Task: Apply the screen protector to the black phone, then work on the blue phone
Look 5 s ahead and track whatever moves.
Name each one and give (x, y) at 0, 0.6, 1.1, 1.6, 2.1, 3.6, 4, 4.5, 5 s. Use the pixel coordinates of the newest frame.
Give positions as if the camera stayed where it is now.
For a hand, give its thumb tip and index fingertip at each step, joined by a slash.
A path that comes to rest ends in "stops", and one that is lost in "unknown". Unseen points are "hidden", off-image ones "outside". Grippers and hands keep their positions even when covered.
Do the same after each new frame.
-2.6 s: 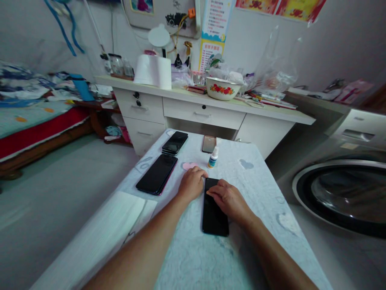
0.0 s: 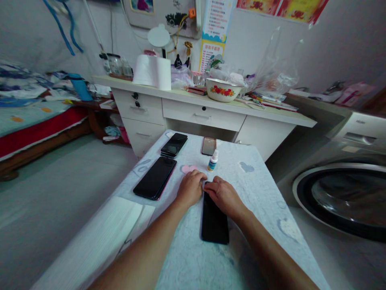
small orange wiping pad: (205, 190) (206, 204) (213, 187) (217, 183) (208, 181) (218, 184) (215, 184) (206, 197) (215, 188)
right hand: (207, 189)/(204, 192) (207, 203)/(205, 206) (215, 186)/(212, 187) (219, 183)/(216, 185) (209, 182)/(208, 184) (220, 184)/(217, 185) (217, 184)/(214, 185) (208, 196)/(204, 198) (217, 188)/(213, 188)

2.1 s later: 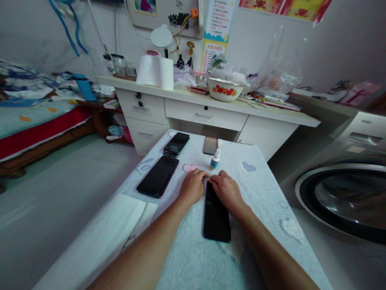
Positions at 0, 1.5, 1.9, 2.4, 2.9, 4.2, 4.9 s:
small orange wiping pad: (210, 180) (219, 183) (217, 183) (208, 195) (217, 187) (208, 202) (226, 185)
right hand: (211, 181)/(210, 183) (222, 183)/(219, 184) (219, 183)/(216, 184) (210, 195)/(206, 196) (218, 186)/(215, 187) (211, 202)/(208, 204) (228, 184)/(224, 185)

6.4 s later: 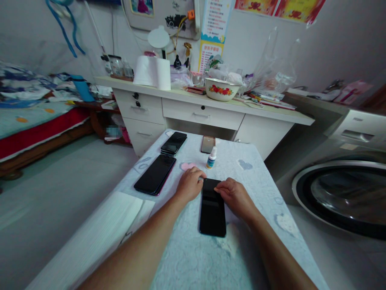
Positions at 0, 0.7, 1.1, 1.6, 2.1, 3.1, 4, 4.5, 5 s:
small orange wiping pad: (216, 190) (214, 185) (209, 194) (209, 201) (221, 184) (222, 207) (218, 199) (213, 209) (220, 192)
right hand: (217, 188)/(215, 191) (215, 184)/(213, 186) (210, 194)/(209, 198) (211, 200)/(209, 204) (222, 184)/(220, 185) (224, 208)/(223, 209) (220, 199)/(217, 201) (214, 209)/(213, 212) (221, 191)/(219, 194)

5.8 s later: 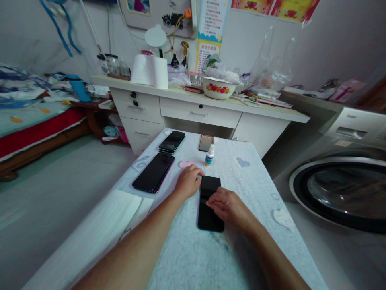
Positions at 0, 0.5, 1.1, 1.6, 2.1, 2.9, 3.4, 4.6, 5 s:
small orange wiping pad: (208, 204) (212, 194) (211, 191) (205, 197) (212, 192) (202, 191) (200, 196) (207, 191) (201, 201)
right hand: (210, 204)/(208, 208) (213, 193)/(211, 196) (214, 191)/(211, 194) (208, 197)/(205, 200) (214, 191)/(213, 194) (205, 191)/(201, 192) (202, 196)/(198, 198) (209, 190)/(207, 193) (203, 201)/(201, 204)

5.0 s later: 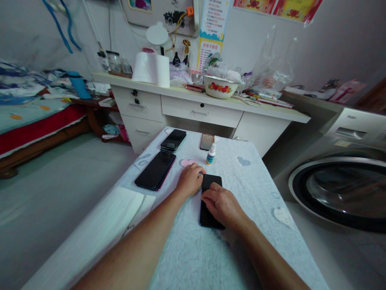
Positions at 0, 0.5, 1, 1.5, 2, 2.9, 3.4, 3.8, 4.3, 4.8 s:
small orange wiping pad: (203, 199) (203, 200) (212, 190) (208, 197) (203, 207) (209, 202) (206, 209) (208, 198) (205, 198) (202, 213)
right hand: (205, 199)/(202, 202) (204, 200)/(202, 202) (214, 190)/(212, 192) (212, 198)/(208, 200) (205, 206)/(204, 212) (212, 201)/(210, 205) (209, 208)/(208, 213) (211, 198)/(209, 200) (207, 199)/(204, 203) (207, 213)/(204, 219)

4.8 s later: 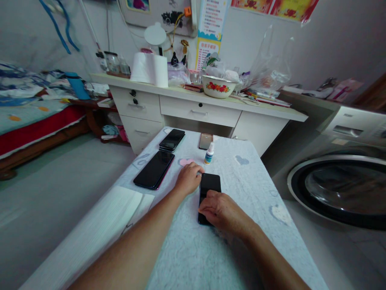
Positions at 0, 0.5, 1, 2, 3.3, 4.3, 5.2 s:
small orange wiping pad: (200, 211) (210, 195) (212, 196) (209, 208) (213, 204) (216, 195) (216, 210)
right hand: (205, 211)/(202, 217) (212, 194)/(210, 197) (215, 196)/(213, 199) (210, 207)/(210, 210) (215, 205)/(213, 206) (217, 194)/(215, 195) (217, 212)/(217, 213)

